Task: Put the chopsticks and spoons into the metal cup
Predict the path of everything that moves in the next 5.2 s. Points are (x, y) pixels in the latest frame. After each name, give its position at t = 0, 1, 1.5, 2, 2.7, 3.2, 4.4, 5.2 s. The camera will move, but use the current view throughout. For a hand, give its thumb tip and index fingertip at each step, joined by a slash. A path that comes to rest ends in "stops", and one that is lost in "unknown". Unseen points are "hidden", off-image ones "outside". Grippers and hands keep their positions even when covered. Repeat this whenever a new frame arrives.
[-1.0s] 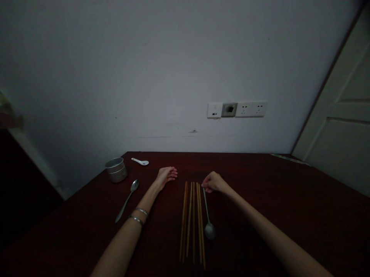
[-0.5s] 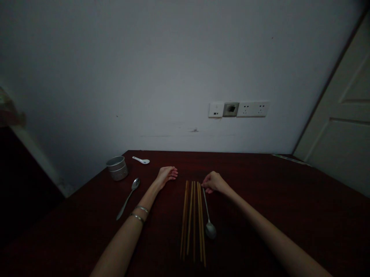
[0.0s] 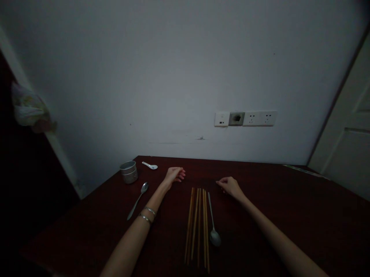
large metal spoon: (138, 199) (138, 199) (139, 199) (145, 189) (206, 165) (207, 160) (211, 179) (224, 211)
left hand: (183, 168)/(185, 172) (142, 199)/(137, 201) (141, 200)/(137, 201) (148, 186)/(144, 190) (208, 164)/(207, 168) (206, 159)/(203, 162) (216, 172)/(216, 173) (201, 174)/(202, 177)
right hand: (216, 182)/(219, 187) (221, 184)/(221, 186) (221, 184)/(220, 187) (221, 184)/(220, 186) (200, 181)/(198, 178) (207, 170)/(209, 177) (222, 161)/(221, 161) (218, 184)/(218, 185)

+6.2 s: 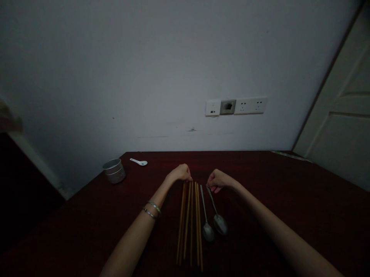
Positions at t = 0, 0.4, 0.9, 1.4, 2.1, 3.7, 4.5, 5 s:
white ceramic spoon: (139, 162) (139, 162) (139, 162) (139, 162) (139, 162) hidden hidden (150, 152)
left hand: (191, 180)/(190, 181) (191, 184)/(188, 186) (187, 188)/(186, 189) (193, 197)/(189, 191) (195, 197)/(190, 191) unknown
right hand: (208, 187)/(208, 187) (205, 184)/(209, 186) (208, 175)/(211, 182) (208, 176)/(211, 182) (208, 176)/(211, 182) (208, 173)/(211, 180) stops

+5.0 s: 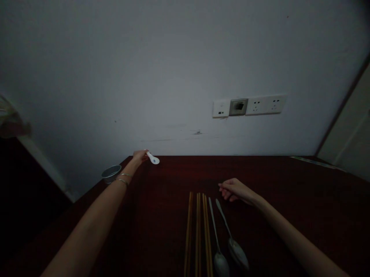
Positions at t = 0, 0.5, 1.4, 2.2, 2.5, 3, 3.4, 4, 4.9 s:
white ceramic spoon: (152, 158) (211, 177) (237, 204) (235, 217) stops
left hand: (149, 150)/(150, 152) (211, 157)/(209, 157) (221, 204)/(221, 193) (231, 226)/(226, 203) (229, 227)/(225, 203) (224, 217)/(220, 196) (214, 205)/(208, 186) (188, 188)/(180, 192) (140, 146)/(130, 131)
right hand: (217, 184)/(221, 192) (219, 171)/(215, 173) (232, 195)/(235, 195) (231, 208)/(233, 209) (231, 209)/(232, 209) (232, 211)/(234, 211) (232, 211)/(233, 211) (236, 178)/(240, 187) (237, 180)/(240, 190)

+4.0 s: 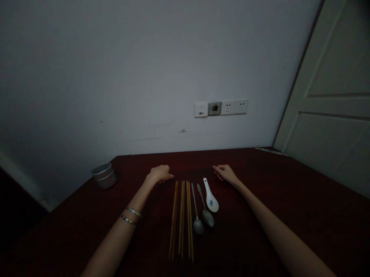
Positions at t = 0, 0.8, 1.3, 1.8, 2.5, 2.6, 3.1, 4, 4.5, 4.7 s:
metal cup: (104, 176) (104, 176) (102, 179) (100, 180) (126, 161) (142, 156) (190, 159) (194, 162) stops
left hand: (173, 177)/(167, 181) (131, 142)/(120, 130) (104, 170)/(91, 165) (108, 173)/(89, 164) (131, 158)/(118, 145) (145, 154)/(133, 141) (193, 158)/(183, 142) (196, 163)/(187, 146) (191, 165)/(180, 150) (179, 160)/(175, 151)

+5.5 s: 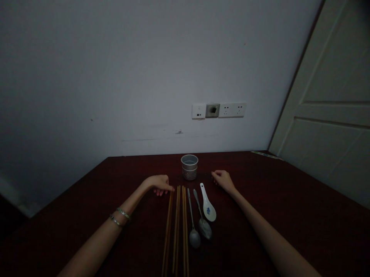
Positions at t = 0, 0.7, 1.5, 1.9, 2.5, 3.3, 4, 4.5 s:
pair of brown wooden chopsticks: (169, 230) (168, 231) (168, 231) (166, 220) (179, 188) (185, 177) (184, 176) (191, 182)
left hand: (174, 191)/(165, 194) (173, 193)/(168, 195) (175, 192)/(170, 195) (171, 179)/(167, 185) (177, 150)/(173, 156) (187, 148)/(187, 148) (191, 154)/(194, 153) (199, 163)/(203, 162)
right hand: (212, 173)/(213, 180) (211, 173)/(213, 179) (211, 173)/(213, 179) (211, 166)/(213, 172) (174, 176)/(173, 174) (184, 175)/(178, 173) (201, 152)/(195, 143) (200, 152)/(195, 148)

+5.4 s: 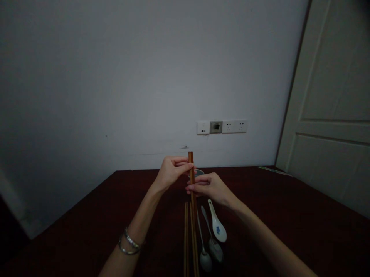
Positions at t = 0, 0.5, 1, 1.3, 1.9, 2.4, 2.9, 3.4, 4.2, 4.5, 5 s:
pair of brown wooden chopsticks: (193, 187) (200, 155) (194, 158) (194, 164) stops
left hand: (195, 165)/(195, 166) (178, 159)/(179, 160) (165, 174)/(167, 177) (166, 177)/(167, 180) (166, 178)/(168, 180) (166, 178)/(168, 179) (166, 178)/(168, 180) (167, 178)/(168, 180) stops
right hand: (190, 188)/(186, 187) (198, 153)/(197, 154) (191, 155)/(192, 155) (191, 161)/(191, 161) (190, 166)/(190, 165) (191, 167)/(191, 167) (191, 166)/(191, 165) (191, 167)/(191, 165) (199, 164)/(199, 165) (220, 185)/(218, 181) (223, 196)/(223, 190)

